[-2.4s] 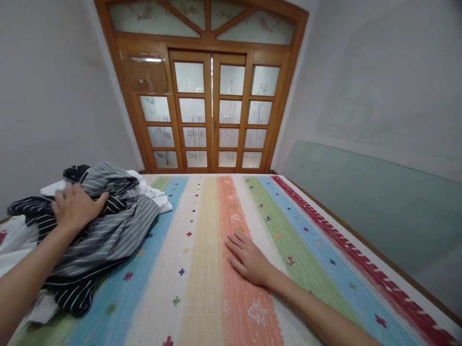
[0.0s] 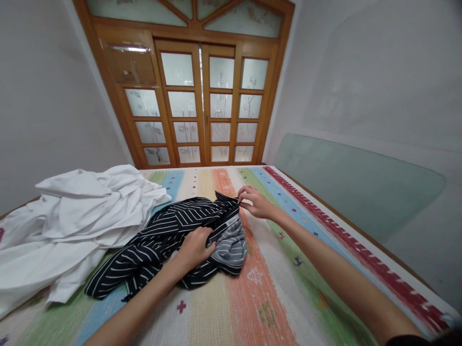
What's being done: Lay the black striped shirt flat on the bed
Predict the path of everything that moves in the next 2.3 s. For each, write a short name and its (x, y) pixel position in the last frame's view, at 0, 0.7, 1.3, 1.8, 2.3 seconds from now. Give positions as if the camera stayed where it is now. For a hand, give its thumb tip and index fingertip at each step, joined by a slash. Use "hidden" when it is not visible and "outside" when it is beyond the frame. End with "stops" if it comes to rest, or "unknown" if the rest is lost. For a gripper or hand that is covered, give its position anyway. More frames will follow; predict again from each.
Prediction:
black striped shirt: (180, 240) (218, 222) (218, 232) (214, 246) (216, 249)
left hand: (214, 243)/(215, 237) (212, 205)/(213, 201) (197, 195)/(194, 190) (176, 215)/(170, 214) (169, 231)/(166, 230)
right hand: (239, 202)/(239, 206) (255, 167)/(253, 168) (288, 195)/(280, 186) (260, 202)/(263, 202) (267, 221)/(264, 221)

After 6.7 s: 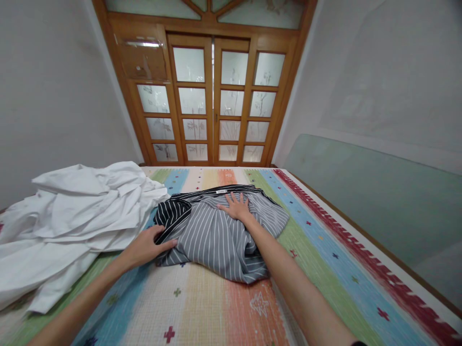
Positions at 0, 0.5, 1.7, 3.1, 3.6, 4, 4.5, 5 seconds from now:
black striped shirt: (217, 231) (199, 224) (215, 237) (219, 238) stops
left hand: (177, 243)/(169, 239) (119, 169)/(119, 172) (184, 189)/(183, 195) (214, 201)/(209, 194) stops
right hand: (218, 204)/(226, 195) (216, 202)/(228, 194) (217, 202)/(228, 193) (218, 202)/(220, 193) (222, 207)/(222, 199) (272, 212)/(275, 208) (279, 204)/(281, 207) (265, 192)/(270, 186)

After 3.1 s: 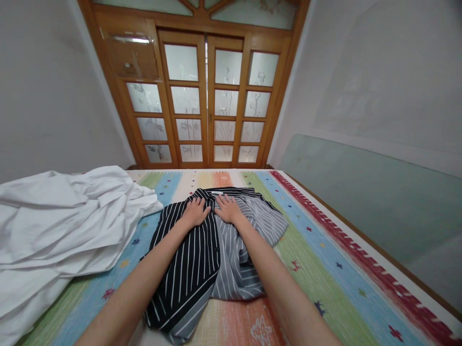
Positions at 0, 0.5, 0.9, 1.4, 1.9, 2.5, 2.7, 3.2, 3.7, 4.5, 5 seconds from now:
left hand: (209, 207)/(203, 199) (209, 206)/(204, 199) (208, 206)/(204, 199) (208, 207)/(203, 200) (208, 207)/(203, 200) (206, 206)/(207, 203) (217, 204)/(216, 205) (213, 201)/(215, 207) stops
right hand: (214, 208)/(216, 198) (217, 214)/(218, 204) (271, 218)/(274, 213) (279, 210)/(281, 213) (264, 197)/(269, 191) (231, 254)/(213, 251) (229, 255)/(213, 253) (228, 254)/(214, 248) (255, 215)/(254, 214) (290, 218)/(294, 221) (268, 216)/(263, 214)

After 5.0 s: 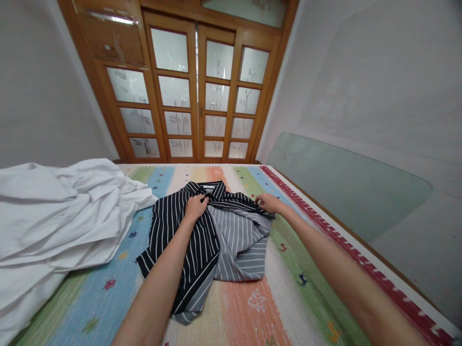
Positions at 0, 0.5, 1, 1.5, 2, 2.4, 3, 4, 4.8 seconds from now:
black striped shirt: (212, 237) (214, 237) (214, 238) (213, 238) (215, 236) (215, 234) (215, 233) (217, 224) (210, 211)
left hand: (207, 198)/(208, 200) (206, 197)/(208, 199) (206, 197)/(208, 199) (205, 195)/(207, 192) (213, 190)/(211, 191) (207, 183)/(207, 186) (192, 194)/(192, 192) (172, 262)/(171, 249) (137, 224)/(135, 236)
right hand: (260, 207)/(255, 205) (287, 224)/(289, 222) (245, 205)/(249, 207) (256, 198)/(256, 198) (252, 194)/(253, 194) (249, 195)/(252, 196) (247, 195)/(252, 197) (260, 241)/(254, 229) (264, 193)/(261, 198)

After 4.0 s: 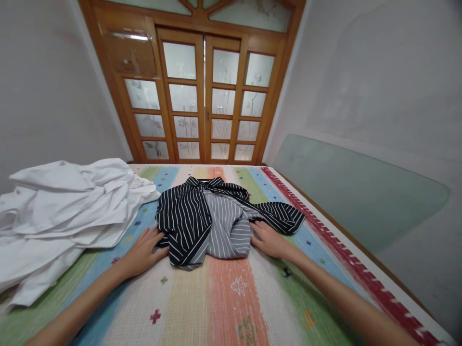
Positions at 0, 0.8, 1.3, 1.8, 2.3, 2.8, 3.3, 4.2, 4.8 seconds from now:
black striped shirt: (211, 219) (202, 205) (200, 217) (193, 231) (196, 230) (198, 226) (198, 230) (210, 241) (211, 242)
left hand: (169, 249)/(169, 239) (138, 211)/(136, 221) (128, 245)/(125, 252) unknown
right hand: (250, 237)/(246, 225) (255, 192)/(253, 196) (255, 212)/(257, 215) (262, 209)/(266, 221) (248, 235)/(242, 219) (234, 225)/(229, 214) (250, 218)/(245, 213) (271, 244)/(282, 255) (273, 244)/(281, 247)

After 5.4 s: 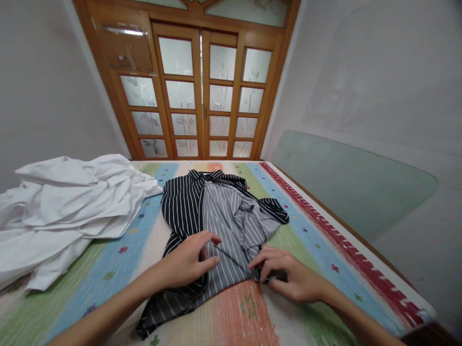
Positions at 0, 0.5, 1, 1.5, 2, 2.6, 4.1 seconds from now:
black striped shirt: (211, 234) (215, 230) (221, 232) (218, 233) (214, 236) (217, 236) (206, 213)
left hand: (218, 258)/(222, 243) (260, 214)/(267, 206) (254, 200)/(258, 199) (191, 200)/(192, 197) (208, 223)/(210, 212) (205, 231)/(230, 224) (184, 203)/(182, 197)
right hand: (270, 281)/(264, 288) (258, 291)/(248, 292) (283, 263)/(284, 269) (306, 234)/(313, 248) (279, 247)/(274, 234) (312, 232)/(304, 229) (219, 204)/(222, 195)

